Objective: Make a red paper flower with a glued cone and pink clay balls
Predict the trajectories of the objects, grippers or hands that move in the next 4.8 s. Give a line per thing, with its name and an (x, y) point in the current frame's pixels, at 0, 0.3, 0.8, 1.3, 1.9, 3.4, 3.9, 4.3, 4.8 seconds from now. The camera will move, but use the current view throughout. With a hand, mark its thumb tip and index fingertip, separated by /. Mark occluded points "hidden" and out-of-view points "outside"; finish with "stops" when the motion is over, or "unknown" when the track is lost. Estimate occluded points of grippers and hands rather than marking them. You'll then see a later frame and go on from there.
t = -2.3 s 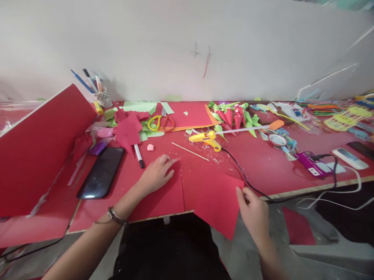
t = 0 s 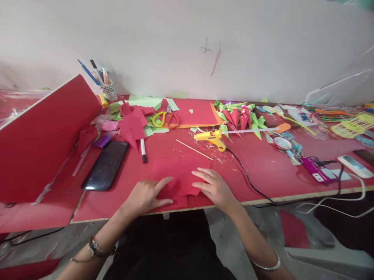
left hand: (170, 200)/(169, 180) (167, 192)/(166, 177) (183, 188)/(184, 171) (186, 198)/(184, 171) (186, 195)/(184, 170) (186, 197)/(188, 181) (184, 199)/(188, 180) (183, 193)/(189, 179) (184, 200)/(188, 178)
right hand: (200, 186)/(191, 187) (209, 190)/(204, 194) (199, 183)/(202, 186) (192, 174)/(196, 176) (192, 172)/(197, 176) stops

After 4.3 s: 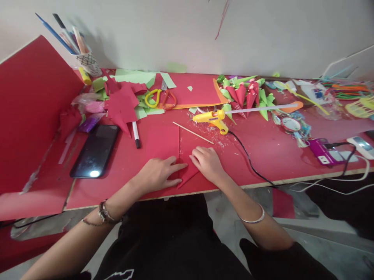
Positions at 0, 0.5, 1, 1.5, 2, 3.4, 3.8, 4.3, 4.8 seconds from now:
red paper sheet: (187, 171) (188, 171) (187, 169) (192, 163) (192, 163) (191, 163) (192, 162) (192, 161) (193, 167)
left hand: (180, 179)/(186, 165) (180, 185)/(185, 163) (179, 187)/(185, 158) (177, 186)/(185, 157) (177, 186)/(185, 157) (176, 193)/(185, 156) (178, 173)/(184, 155) (178, 186)/(184, 155) (179, 187)/(185, 154)
right hand: (191, 155)/(194, 160) (192, 155)/(195, 160) (191, 155)/(194, 159) (189, 194)/(181, 188) (189, 198)/(182, 184) (187, 197)/(176, 189) (189, 198)/(177, 191) (194, 189)/(183, 185) (220, 167)/(209, 163)

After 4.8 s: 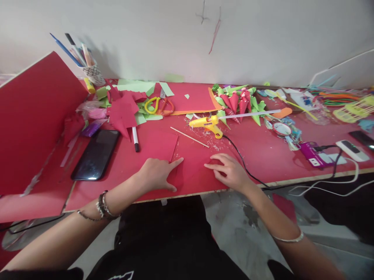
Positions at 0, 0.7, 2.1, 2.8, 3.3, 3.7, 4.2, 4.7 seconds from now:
red paper sheet: (190, 170) (185, 166) (176, 169) (174, 164) (175, 165) (174, 166) stops
left hand: (176, 189)/(182, 157) (175, 173)/(175, 153) (164, 181)/(170, 175) (164, 173)/(155, 178) (157, 176)/(172, 171) (149, 182)/(166, 177) (147, 185)/(160, 178) (145, 185)/(159, 179)
right hand: (216, 169)/(205, 166) (198, 166)/(192, 158) (188, 180)/(177, 174) (180, 170)/(182, 169) (180, 169)/(184, 170) (180, 169)/(185, 169) (173, 184)/(162, 177) (192, 180)/(185, 174)

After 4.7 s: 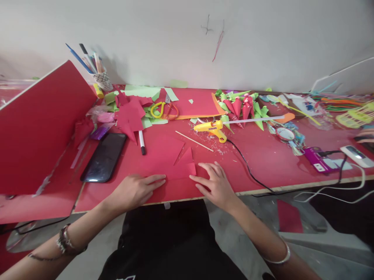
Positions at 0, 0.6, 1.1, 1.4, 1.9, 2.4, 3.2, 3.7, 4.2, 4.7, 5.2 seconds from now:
red paper sheet: (178, 169) (178, 169) (182, 178) (189, 173) (191, 174) (192, 174) (194, 174) (194, 174) (194, 174) (192, 177) (188, 175)
small red paper strip: hidden hidden hidden hidden hidden hidden (201, 167) (207, 167) (209, 166) (197, 152) (146, 94)
left hand: (152, 188)/(165, 182) (152, 190)/(166, 182) (168, 175)/(172, 171) (182, 172)/(182, 169) (182, 170)/(186, 157) (181, 168)/(187, 157) (181, 169)/(187, 158) (180, 169)/(187, 158) stops
right hand: (198, 183)/(191, 177) (198, 172)/(191, 157) (195, 163)/(190, 169) (196, 158)/(189, 162) (199, 157)/(194, 157) (200, 158)/(194, 159) (203, 165)/(200, 161) (208, 168)/(207, 160) (215, 172)/(211, 165) (203, 159)/(195, 153) (153, 99)/(148, 95)

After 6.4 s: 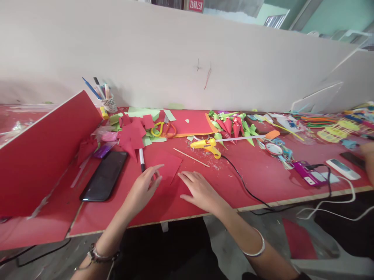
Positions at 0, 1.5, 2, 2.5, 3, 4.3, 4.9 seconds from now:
red paper sheet: (178, 194) (179, 196) (174, 186) stops
left hand: (160, 176)/(164, 167) (165, 207)/(167, 199) (162, 196)/(161, 198) (162, 192)/(156, 200) (161, 191)/(154, 199) (156, 196)/(173, 178) (156, 196)/(173, 178)
right hand: (182, 195)/(177, 175) (195, 195)/(186, 193) (186, 187)/(189, 191) (184, 181)/(190, 187) (184, 178)/(188, 184) (184, 177)/(186, 179) (167, 215)/(163, 196)

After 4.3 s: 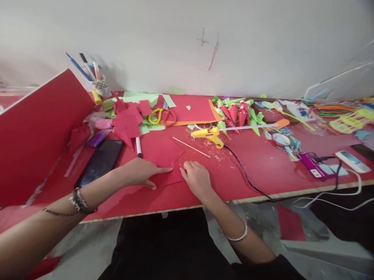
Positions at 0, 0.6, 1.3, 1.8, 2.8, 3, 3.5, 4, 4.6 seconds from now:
red paper sheet: (173, 174) (174, 175) (177, 175) (179, 173) (170, 171) (173, 167) (174, 169) (185, 155) (167, 169)
left hand: (154, 186)/(171, 169) (154, 186)/(172, 168) (154, 186)/(171, 167) (154, 186)/(168, 166) (167, 181)/(169, 170) (165, 172)/(164, 176) (163, 165)/(160, 170) (135, 163)/(137, 164) (160, 163)/(167, 152)
right hand: (183, 168)/(185, 170) (164, 206)/(161, 187) (202, 190)/(197, 178) (191, 180)/(187, 166) (177, 170)/(179, 175) (178, 166)/(177, 162) (180, 164)/(181, 171) (206, 148)/(209, 157) (177, 177)/(173, 164)

